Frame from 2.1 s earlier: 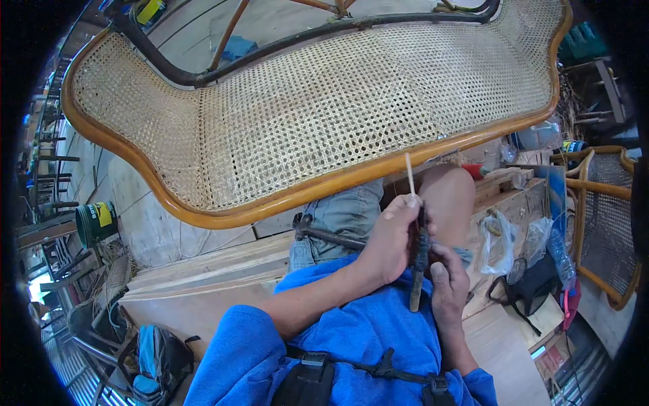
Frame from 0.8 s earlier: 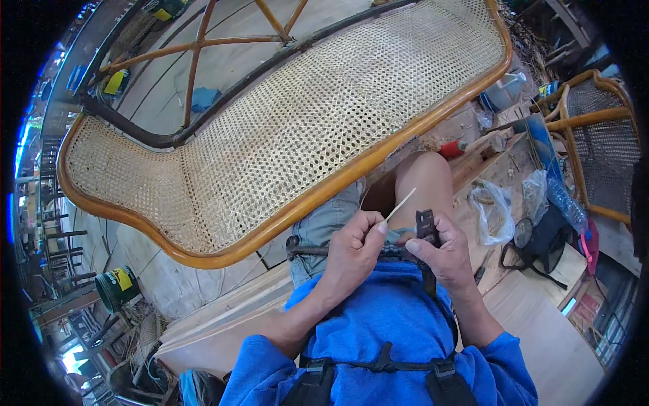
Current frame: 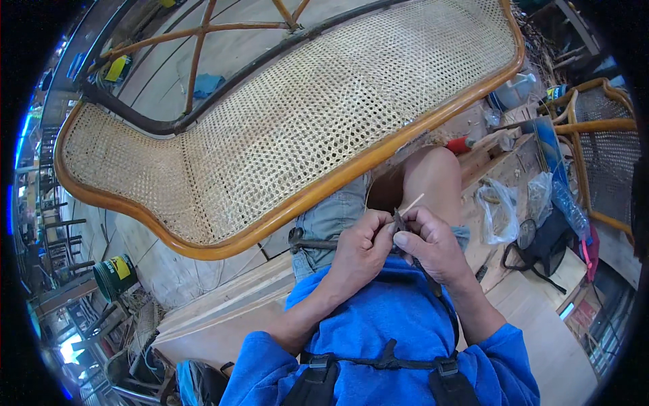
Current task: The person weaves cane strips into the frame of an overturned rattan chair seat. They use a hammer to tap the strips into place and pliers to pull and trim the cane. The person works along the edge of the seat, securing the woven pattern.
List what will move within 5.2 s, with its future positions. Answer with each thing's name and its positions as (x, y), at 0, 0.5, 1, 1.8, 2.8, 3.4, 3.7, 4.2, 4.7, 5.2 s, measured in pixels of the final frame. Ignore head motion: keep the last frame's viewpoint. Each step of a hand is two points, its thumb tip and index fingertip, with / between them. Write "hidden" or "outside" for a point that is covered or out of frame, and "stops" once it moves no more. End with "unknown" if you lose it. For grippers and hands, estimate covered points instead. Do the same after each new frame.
thin pale cane strip: (409, 208) (406, 223) (410, 217) (409, 224) (375, 194) (371, 195) (373, 185) stops
dark cutting pliers: (416, 256) (445, 255) (426, 250) (425, 246) (459, 280) (459, 280) hidden hidden hidden hidden
left hand: (391, 225)/(391, 224) (392, 235)/(391, 237) (390, 228)/(391, 230) (389, 238)/(392, 240) (362, 232)/(367, 224) (343, 218)/(341, 212) (351, 206)/(347, 203) stops
right hand: (398, 235)/(396, 225) (424, 227)/(414, 220) (403, 235)/(399, 222) (412, 243)/(404, 233) (499, 223)/(500, 221) (503, 217)/(500, 214) (469, 177)/(467, 172) (395, 138)/(394, 133) (392, 138)/(389, 133) (390, 136)/(386, 132)

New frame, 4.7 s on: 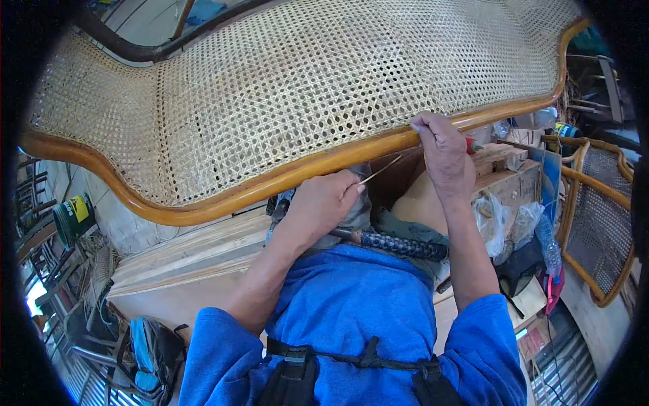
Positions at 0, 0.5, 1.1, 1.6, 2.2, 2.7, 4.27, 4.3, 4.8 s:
thin pale cane strip: (378, 172) (378, 172) (378, 172) (380, 173) (380, 173) (379, 176) (386, 157) (387, 157) (394, 155)
hammer with wrapped grip: (361, 238) (361, 238) (361, 238) (361, 238) (361, 238) (361, 238) (385, 249) (392, 248) (455, 191)
left hand: (359, 190)/(354, 184) (359, 189)/(352, 184) (362, 187)/(356, 185) (364, 188)/(359, 186) (365, 192)/(360, 190) (364, 197)/(360, 195) (356, 154)/(351, 147) (354, 151)/(349, 144) (356, 153)/(354, 149)
right hand: (422, 126)/(420, 119) (419, 123)/(417, 117) (414, 123)/(416, 116) (421, 128)/(415, 119) (420, 126)/(415, 118) (424, 130)/(417, 123) (401, 269)/(402, 247) (416, 273)/(416, 251) (447, 223)/(454, 209)

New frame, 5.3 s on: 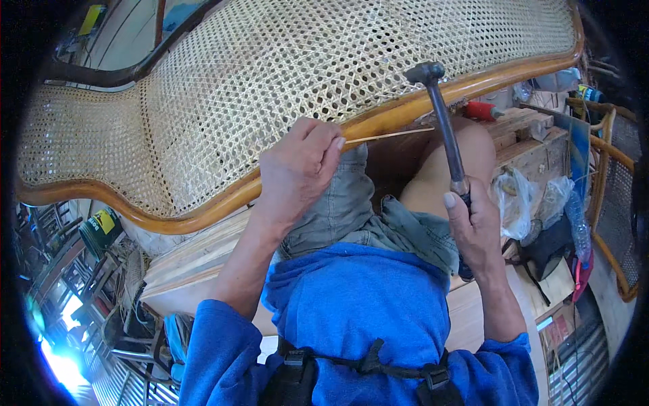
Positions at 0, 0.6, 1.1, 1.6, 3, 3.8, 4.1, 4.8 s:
thin pale cane strip: (385, 136) (383, 138) (381, 137) (382, 140) (415, 150) (451, 151) (436, 149) (444, 154)
hammer with wrapped grip: (455, 167) (449, 174) (444, 172) (376, 255) (387, 248) stops
small cane peg: hidden hidden hidden hidden hidden (452, 182) (443, 173) (449, 198)
small cane peg: hidden hidden hidden hidden hidden (476, 188) (455, 188) (456, 192)
left hand: (334, 142)/(335, 138) (336, 143)/(335, 137) (336, 142)/(335, 137) (332, 149)/(333, 139) (417, 189)/(417, 191) (446, 191)/(447, 188) (438, 181)/(439, 182) (442, 195)/(441, 191)
right hand: (447, 197)/(454, 190) (440, 207)/(451, 190) (438, 205)/(449, 196) (392, 270)/(398, 247) (521, 221)/(522, 214) (479, 191)/(478, 178) (468, 191)/(465, 182) (462, 201)/(456, 194)

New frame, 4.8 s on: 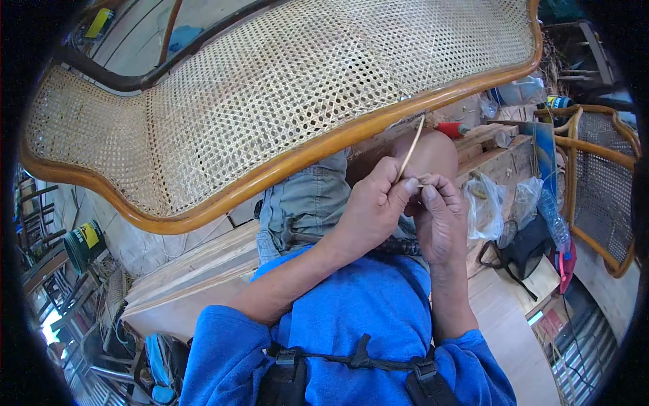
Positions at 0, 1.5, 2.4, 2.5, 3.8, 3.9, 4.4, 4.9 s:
thin pale cane strip: (412, 149) (401, 175) (405, 177) stops
small cane peg: (419, 185) (394, 201) hidden hidden hidden hidden hidden hidden
left hand: (413, 182)/(412, 180) (386, 202)/(381, 198) (388, 203)/(386, 200) (390, 202)/(387, 198) (389, 202)/(388, 197) (388, 203)/(388, 198) stops
right hand: (431, 188)/(425, 183) (394, 113)/(390, 107) (388, 104)/(387, 99) (389, 105)/(387, 100) (389, 114)/(384, 107) (389, 113)/(383, 106) (393, 114)/(386, 106) (387, 113)/(385, 108)

